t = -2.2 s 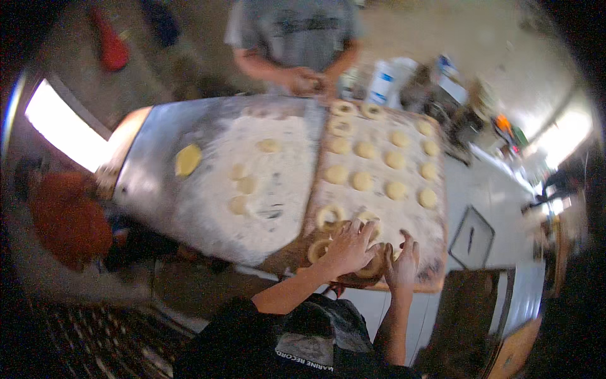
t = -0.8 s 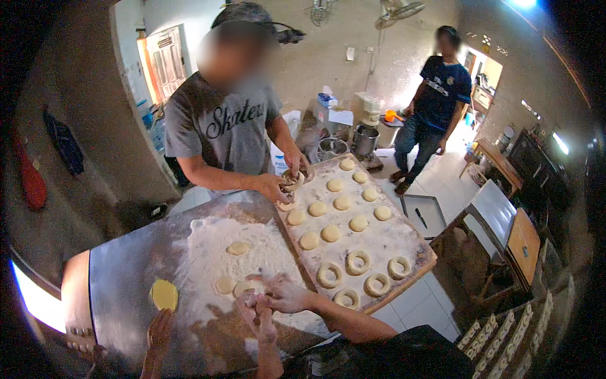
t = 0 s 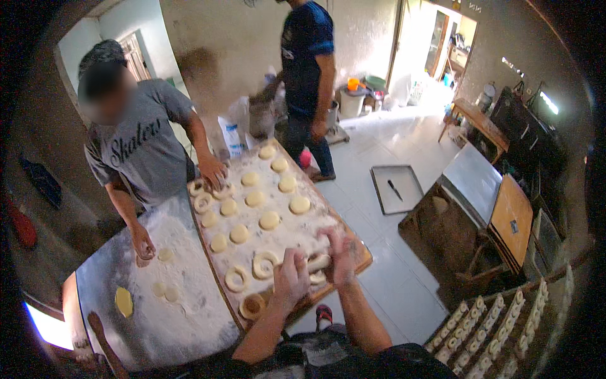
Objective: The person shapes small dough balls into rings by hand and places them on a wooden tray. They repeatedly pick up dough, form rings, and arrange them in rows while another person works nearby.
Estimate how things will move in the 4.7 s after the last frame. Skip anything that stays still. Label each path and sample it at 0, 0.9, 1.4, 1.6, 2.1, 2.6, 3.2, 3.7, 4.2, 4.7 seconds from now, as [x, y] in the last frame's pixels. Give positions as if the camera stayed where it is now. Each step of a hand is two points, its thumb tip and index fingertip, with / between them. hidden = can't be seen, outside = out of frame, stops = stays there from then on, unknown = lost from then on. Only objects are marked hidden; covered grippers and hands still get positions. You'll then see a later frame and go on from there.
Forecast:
dough piece: [318, 262] [344, 252] stops
dough piece: [171, 295] [171, 295] [171, 295] [171, 295] [166, 297] [157, 304] [211, 291] [281, 258] [298, 243] [300, 244]
left hand: [300, 252]/[301, 251] [343, 248]/[326, 225] [333, 251]/[322, 232] [281, 271]/[272, 252] [170, 308]/[164, 306] [162, 303]/[152, 300] [199, 287]/[208, 286] [271, 249]/[272, 248] [291, 225]/[279, 218] [290, 248]/[279, 224]
right hand: [342, 230]/[318, 227] [349, 244]/[370, 225] [345, 249]/[359, 224] [281, 257]/[282, 242] [171, 298]/[173, 289] [161, 308]/[156, 293] [217, 261]/[203, 263] [303, 228]/[278, 230] [300, 210]/[296, 212] [302, 241]/[307, 213]

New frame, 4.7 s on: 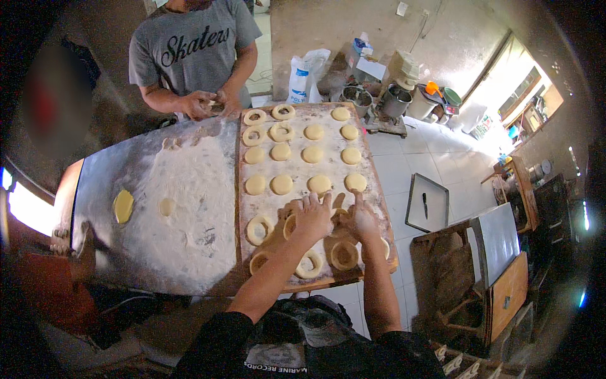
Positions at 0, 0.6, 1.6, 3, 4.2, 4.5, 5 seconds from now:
dough piece: [168, 207] [168, 207] [163, 221] [386, 213] [372, 218] stops
dough piece: [355, 183] [355, 183] [355, 183] [355, 183] [241, 192] [195, 203] [173, 204]
dough piece: [319, 185] [319, 185] [319, 185] [319, 185] [213, 210] [199, 214] [181, 219]
left hand: [327, 221]/[327, 192] [183, 225]/[174, 217] [160, 219]/[151, 206] [378, 188]/[370, 184] [230, 208]/[221, 197] [176, 217]/[166, 211] [171, 210]/[165, 196]
right hand: [339, 218]/[356, 192] [183, 205]/[184, 195] [169, 205]/[172, 194] [402, 185]/[385, 177] [250, 194]/[250, 186] [195, 202]/[196, 192] [174, 201]/[172, 178]

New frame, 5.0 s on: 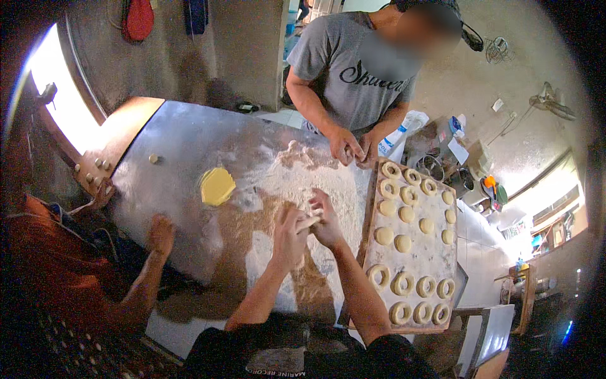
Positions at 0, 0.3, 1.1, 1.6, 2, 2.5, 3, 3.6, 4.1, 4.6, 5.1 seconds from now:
dough piece: [308, 223] [322, 233] [456, 260] [464, 264] [444, 265] [450, 263] stops
dough piece: [300, 238] [284, 235] stops
dough piece: [402, 243] [402, 243] [402, 243] [402, 243] [402, 243] [375, 233] [344, 222] [311, 213] [318, 219] [413, 251] [457, 263]
dough piece: [383, 235] [383, 235] [383, 235] [383, 235] [383, 235] [383, 235] [333, 238] [313, 245] stops
left hand: [303, 228]/[304, 212] [318, 232]/[318, 211] [452, 245]/[451, 242] [462, 249]/[455, 244] [445, 260]/[442, 238] [417, 240]/[406, 226] [334, 241]/[332, 224] [314, 222]/[310, 208] [312, 218]/[312, 210] [394, 233]/[391, 233] [442, 252]/[443, 248]
right hand: [306, 219]/[312, 195] [337, 216]/[330, 206] [468, 247]/[460, 237] [483, 248]/[470, 240] [443, 258]/[455, 249] [436, 255]/[446, 244] [344, 225]/[348, 211] [317, 208]/[322, 191] [327, 213]/[322, 205] [440, 239]/[412, 220] [472, 254]/[450, 239]

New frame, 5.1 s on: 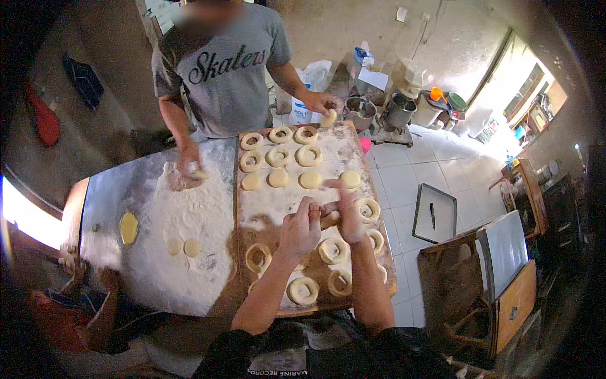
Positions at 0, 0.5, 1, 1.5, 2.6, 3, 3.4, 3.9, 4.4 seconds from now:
dough piece: [329, 217] [342, 214] [330, 216] [330, 216] [330, 216] [330, 216] [330, 216] hidden hidden
dough piece: [192, 247] [192, 247] [192, 247] [192, 247] [171, 241] [192, 248] [251, 236] [322, 222] [326, 215]
left hand: [316, 208]/[315, 203] [343, 205]/[336, 194] [321, 196]/[301, 180] [318, 214]/[310, 193] [163, 241]/[154, 232] [179, 240]/[175, 231] [232, 224]/[236, 220] [302, 210]/[303, 203] [310, 204]/[304, 198]
right hand: [349, 197]/[318, 188] [348, 199]/[333, 182] [343, 194]/[359, 170] [331, 211]/[344, 185] [163, 240]/[165, 216] [182, 229]/[180, 226] [272, 216]/[249, 208] [351, 193]/[327, 184] [342, 191]/[323, 181]

